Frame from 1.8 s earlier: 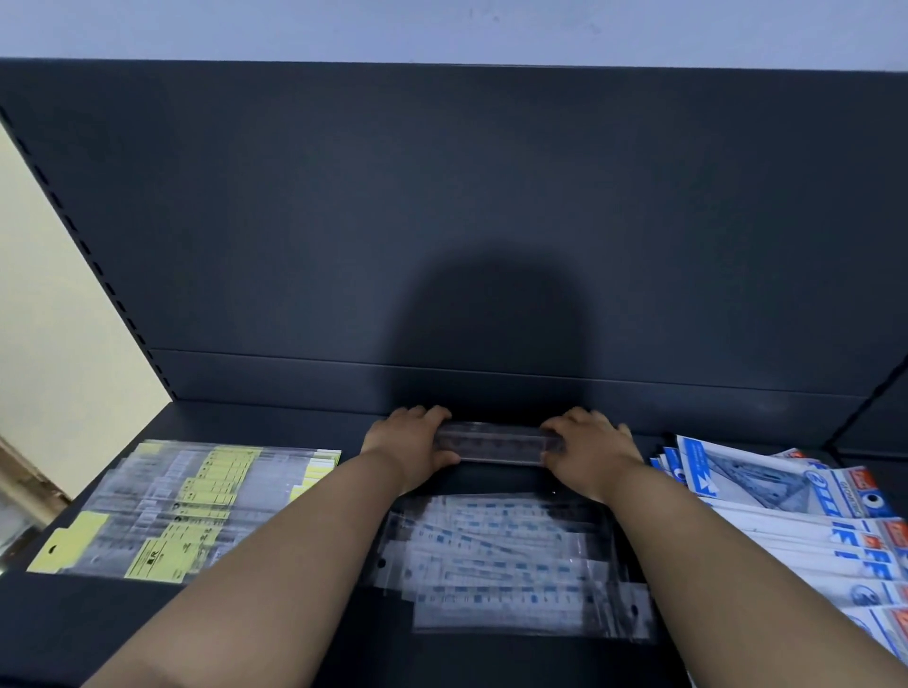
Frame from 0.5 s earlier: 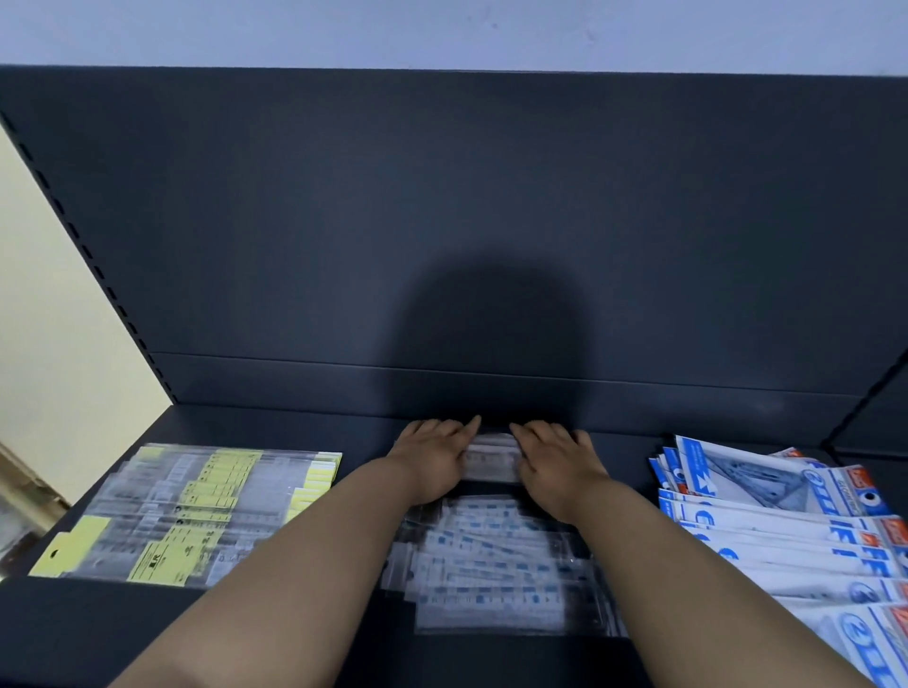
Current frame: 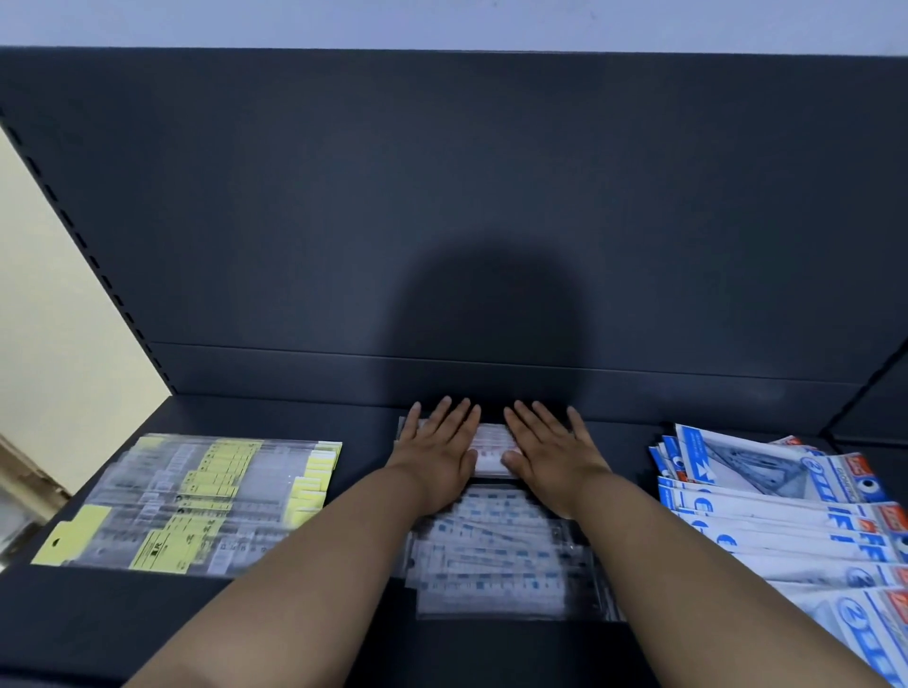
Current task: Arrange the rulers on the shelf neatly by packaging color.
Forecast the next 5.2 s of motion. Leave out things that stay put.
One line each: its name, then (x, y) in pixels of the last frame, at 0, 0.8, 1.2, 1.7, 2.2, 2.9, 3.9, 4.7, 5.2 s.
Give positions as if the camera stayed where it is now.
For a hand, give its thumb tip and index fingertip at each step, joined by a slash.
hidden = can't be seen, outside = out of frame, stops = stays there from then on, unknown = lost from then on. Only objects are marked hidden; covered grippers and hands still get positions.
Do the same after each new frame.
stack of blue-printed rulers in clear sleeves: (497, 555) (503, 559) (502, 563) (491, 506) (492, 503) (510, 511) (520, 500) (506, 514) (501, 522)
left hand: (474, 445)/(475, 401) (492, 587)/(477, 488) (493, 592)/(469, 520) (480, 499)/(486, 452) (472, 506)/(483, 446) (488, 501)/(493, 460) (497, 490)/(500, 449) (488, 500)/(497, 446) (489, 476)/(492, 435)
right hand: (506, 446)/(508, 404) (512, 599)/(515, 487) (510, 600)/(520, 524) (498, 505)/(513, 467) (511, 501)/(509, 452) (556, 468)/(568, 443) (561, 468)/(559, 459) (527, 488)/(525, 467) (527, 490)/(518, 451)

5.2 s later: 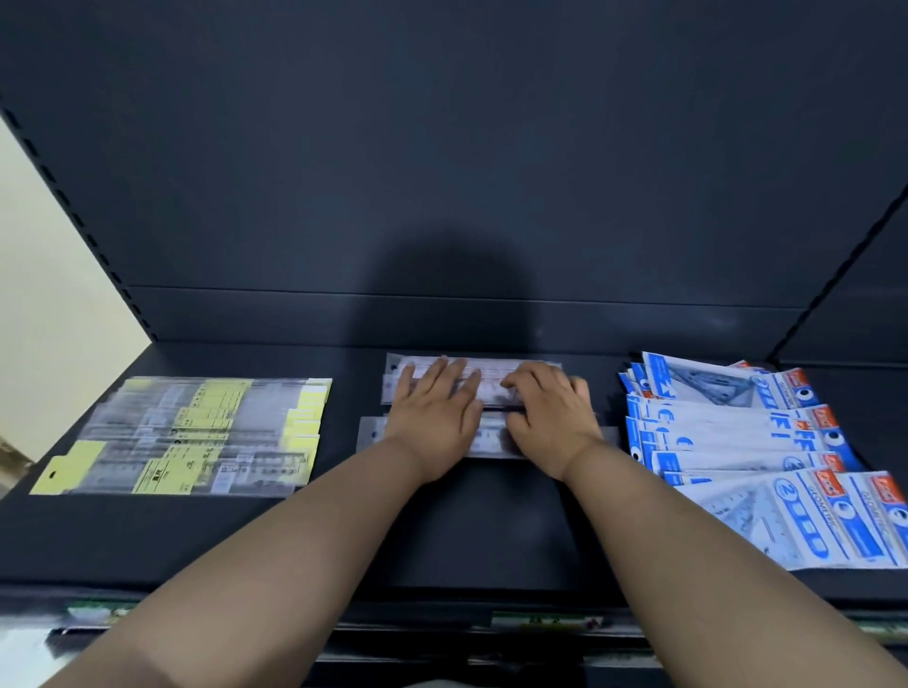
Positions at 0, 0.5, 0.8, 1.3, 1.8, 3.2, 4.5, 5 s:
stack of blue-printed rulers in clear sleeves: (488, 434) (481, 455) (490, 457) (484, 466) (510, 478) (503, 472) stops
larger bunch of blue-and-white geometry set packs: (770, 494) (770, 494) (770, 494) (770, 494) (770, 494) (837, 507) (887, 495) (902, 496)
left hand: (475, 397)/(476, 363) (462, 409)/(445, 369) (473, 409)/(458, 371) (456, 396)/(432, 364) (501, 474)/(494, 400) (779, 504)/(736, 402) (777, 498)/(772, 437) (796, 506)/(792, 411)
right hand: (510, 407)/(501, 377) (490, 414)/(493, 375) (499, 418)/(502, 377) (489, 405)/(491, 372) (510, 408)/(501, 376) (767, 465)/(735, 384) (838, 498)/(802, 445) (848, 504)/(797, 416)

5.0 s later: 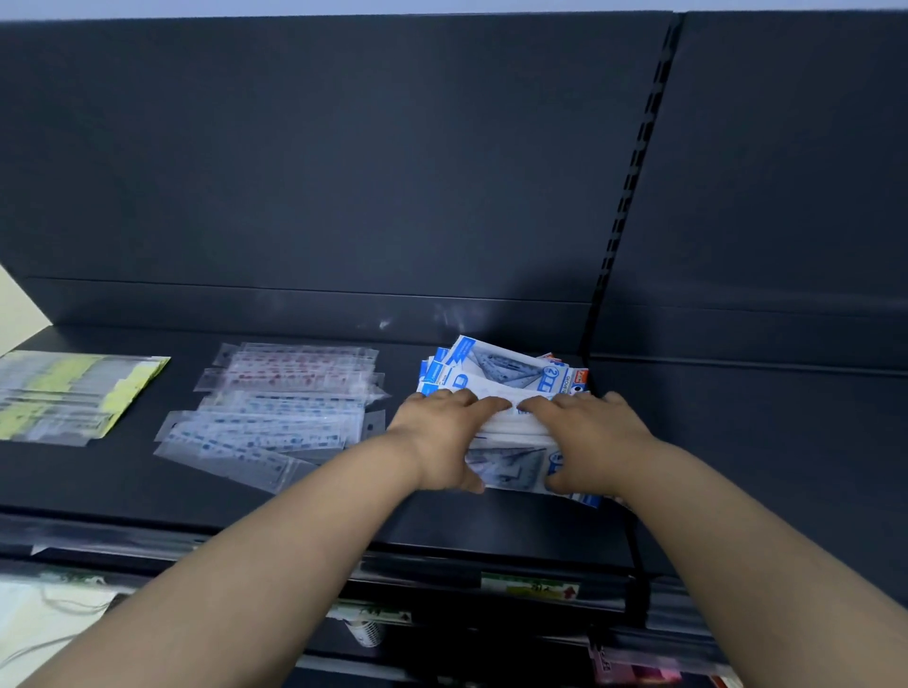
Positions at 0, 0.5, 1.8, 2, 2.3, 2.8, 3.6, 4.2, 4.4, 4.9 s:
larger bunch of blue-and-white geometry set packs: (511, 455) (515, 453) (524, 454) (509, 455) (511, 454) (522, 484) (524, 484) (531, 488) (532, 493) (533, 503)
left hand: (487, 473)/(507, 389) (505, 458)/(498, 397) (529, 468)/(520, 394) (495, 468)/(484, 405) (495, 464)/(493, 417) (503, 491)/(510, 424) (516, 518)/(527, 433) (520, 520)/(538, 465) (537, 522)/(540, 439) (530, 538)/(540, 438)
right hand: (539, 474)/(519, 395) (499, 454)/(514, 381) (537, 453)/(535, 425) (540, 451)/(528, 408) (526, 465)/(528, 426) (537, 471)/(541, 460) (515, 510)/(522, 440) (530, 534)/(525, 444) (526, 506)/(532, 432) (529, 546)/(542, 417)

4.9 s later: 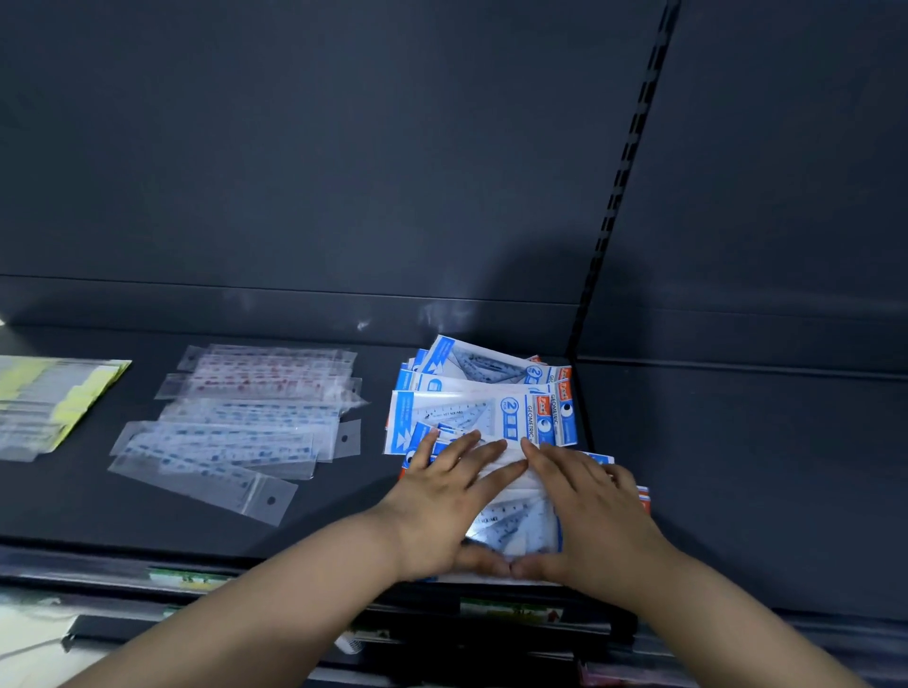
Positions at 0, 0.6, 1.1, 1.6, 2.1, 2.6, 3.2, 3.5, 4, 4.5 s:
smaller bunch of blue-and-white geometry set packs: (484, 393) (484, 383) (483, 386) (484, 385) (500, 365) (508, 369) (502, 358) (503, 358) (495, 358) (496, 371)
left hand: (512, 563)/(523, 453) (458, 415)/(470, 332) (451, 413)/(479, 345) (458, 400)/(473, 352) (482, 378)/(490, 328) (479, 371)/(496, 316) (487, 364)/(506, 308) (490, 363)/(511, 306) (482, 360)/(495, 307) (479, 383)/(491, 318)
right hand: (510, 574)/(526, 431) (506, 433)/(498, 347) (509, 427)/(501, 354) (513, 418)/(508, 359) (529, 366)/(528, 349) (529, 372)/(565, 307) (564, 315)/(541, 328) (556, 309)/(543, 321) (501, 371)/(500, 315) (525, 379)/(515, 340)

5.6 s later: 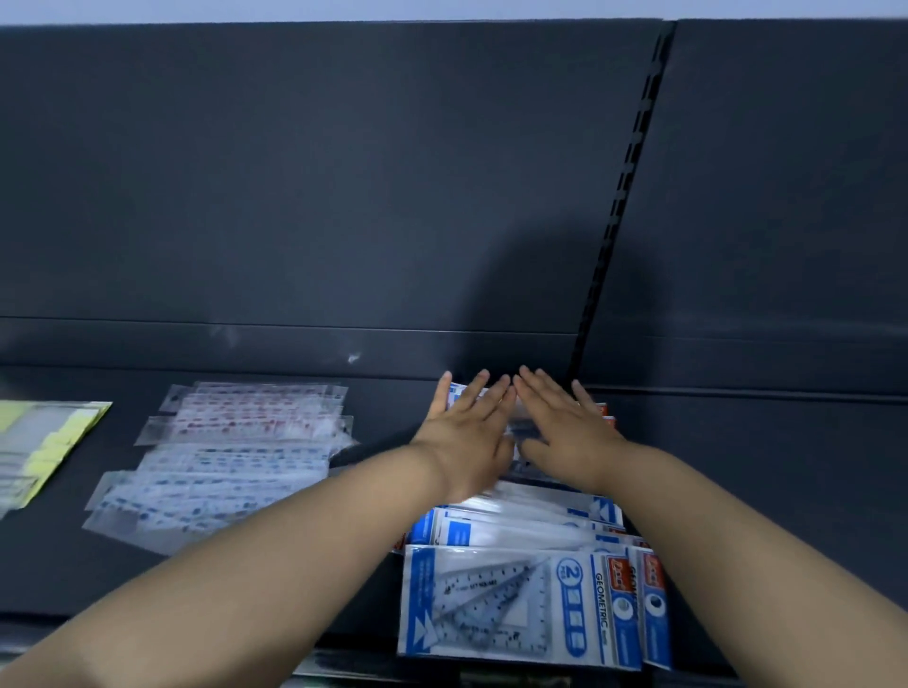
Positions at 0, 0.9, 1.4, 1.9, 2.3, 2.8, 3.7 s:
stack of blue-printed rulers in clear sleeves: (210, 491) (210, 491) (210, 491) (210, 491) (210, 491) (15, 581) outside
larger bunch of blue-and-white geometry set packs: (525, 575) (520, 548) (520, 550) (514, 549) (498, 553) (540, 549) (540, 549)
left hand: (506, 430)/(512, 379) (508, 474)/(505, 420) (472, 448)/(470, 401) (481, 467)/(478, 419) (435, 468)/(437, 415) (271, 515)/(284, 452) (245, 510)/(258, 458)
right hand: (518, 437)/(513, 372) (529, 476)/(527, 418) (545, 430)/(549, 396) (548, 456)/(550, 418) (494, 477)/(503, 430) (300, 491)/(321, 438) (253, 527)/(283, 473)

